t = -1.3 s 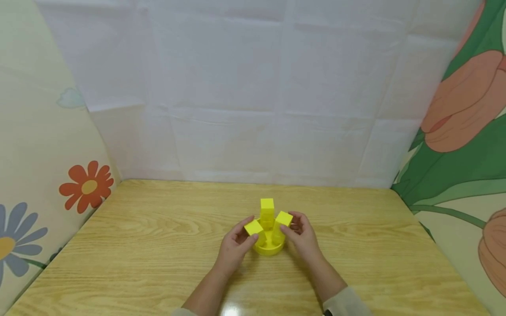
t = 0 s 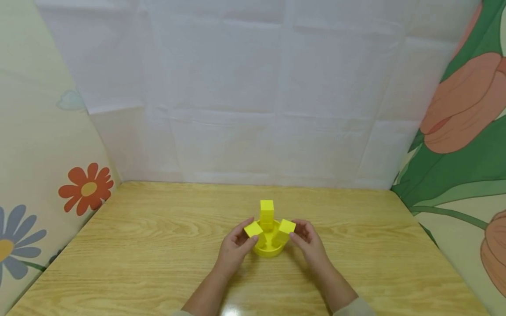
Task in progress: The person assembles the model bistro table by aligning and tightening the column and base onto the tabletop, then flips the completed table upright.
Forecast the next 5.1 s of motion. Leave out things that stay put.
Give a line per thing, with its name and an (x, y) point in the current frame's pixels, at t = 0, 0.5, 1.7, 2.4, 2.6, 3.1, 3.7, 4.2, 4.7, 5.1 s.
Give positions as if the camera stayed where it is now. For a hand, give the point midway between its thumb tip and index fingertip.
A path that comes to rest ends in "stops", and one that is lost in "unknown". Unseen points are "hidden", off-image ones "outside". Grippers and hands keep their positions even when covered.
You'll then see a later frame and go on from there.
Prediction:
yellow round model table: (269, 244) (269, 244) (268, 243) (267, 244) (267, 244) (269, 243) (268, 238) (263, 235) (260, 233) (255, 229)
right hand: (274, 225) (270, 225) (268, 225) (264, 227) (264, 227) (267, 226) (272, 221) (273, 220) (272, 221) (280, 213)

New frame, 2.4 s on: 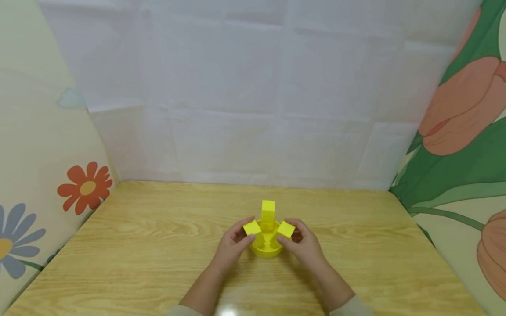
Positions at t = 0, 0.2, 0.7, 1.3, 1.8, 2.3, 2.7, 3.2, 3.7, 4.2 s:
yellow round model table: (267, 244) (267, 244) (269, 244) (268, 238) (263, 235) (260, 233) (255, 229) (264, 224) (272, 227) (272, 227)
yellow square screw-in table leg: (283, 233) (284, 233) (286, 233) (290, 228) (289, 227) (288, 229) (278, 238) (286, 237) (290, 248) (285, 252)
left hand: (239, 225) (238, 225) (238, 225) (244, 231) (243, 229) (243, 227) (239, 222) (249, 219) (257, 219) (249, 221)
right hand: (264, 227) (264, 227) (267, 226) (272, 221) (273, 221) (272, 221) (280, 213) (268, 208) (267, 213) (268, 220)

